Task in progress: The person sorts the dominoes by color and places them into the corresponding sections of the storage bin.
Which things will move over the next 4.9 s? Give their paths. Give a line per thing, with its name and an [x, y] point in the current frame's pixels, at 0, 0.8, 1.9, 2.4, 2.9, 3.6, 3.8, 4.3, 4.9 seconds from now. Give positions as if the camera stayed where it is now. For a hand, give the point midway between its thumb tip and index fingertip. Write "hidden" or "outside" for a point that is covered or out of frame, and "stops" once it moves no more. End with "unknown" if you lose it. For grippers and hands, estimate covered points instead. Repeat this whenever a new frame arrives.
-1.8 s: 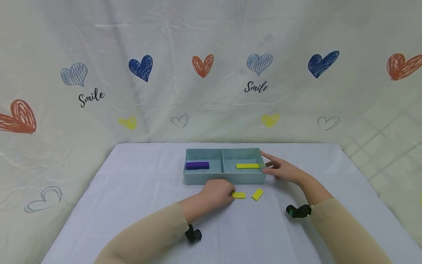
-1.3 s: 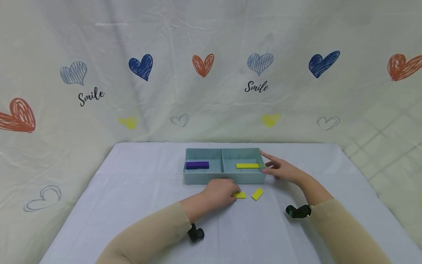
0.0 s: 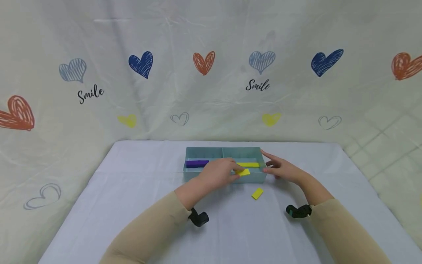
yellow domino: [243, 172] [249, 159] [254, 161] stops
left hand: [248, 176] [255, 161] [259, 162] [260, 163] [259, 164] [260, 164] [260, 162] [262, 158] [257, 167]

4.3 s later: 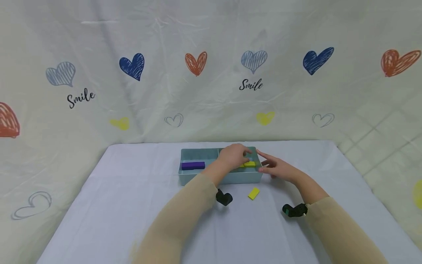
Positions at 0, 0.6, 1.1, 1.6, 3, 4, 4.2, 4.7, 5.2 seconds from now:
yellow domino: [254, 194] [254, 194] [254, 194] [254, 194] [252, 195] [251, 189] [252, 184] [245, 165] [240, 163]
left hand: [257, 158] [252, 166] [248, 181] [256, 194] [258, 197] [255, 191] [256, 186] [249, 167] [245, 165]

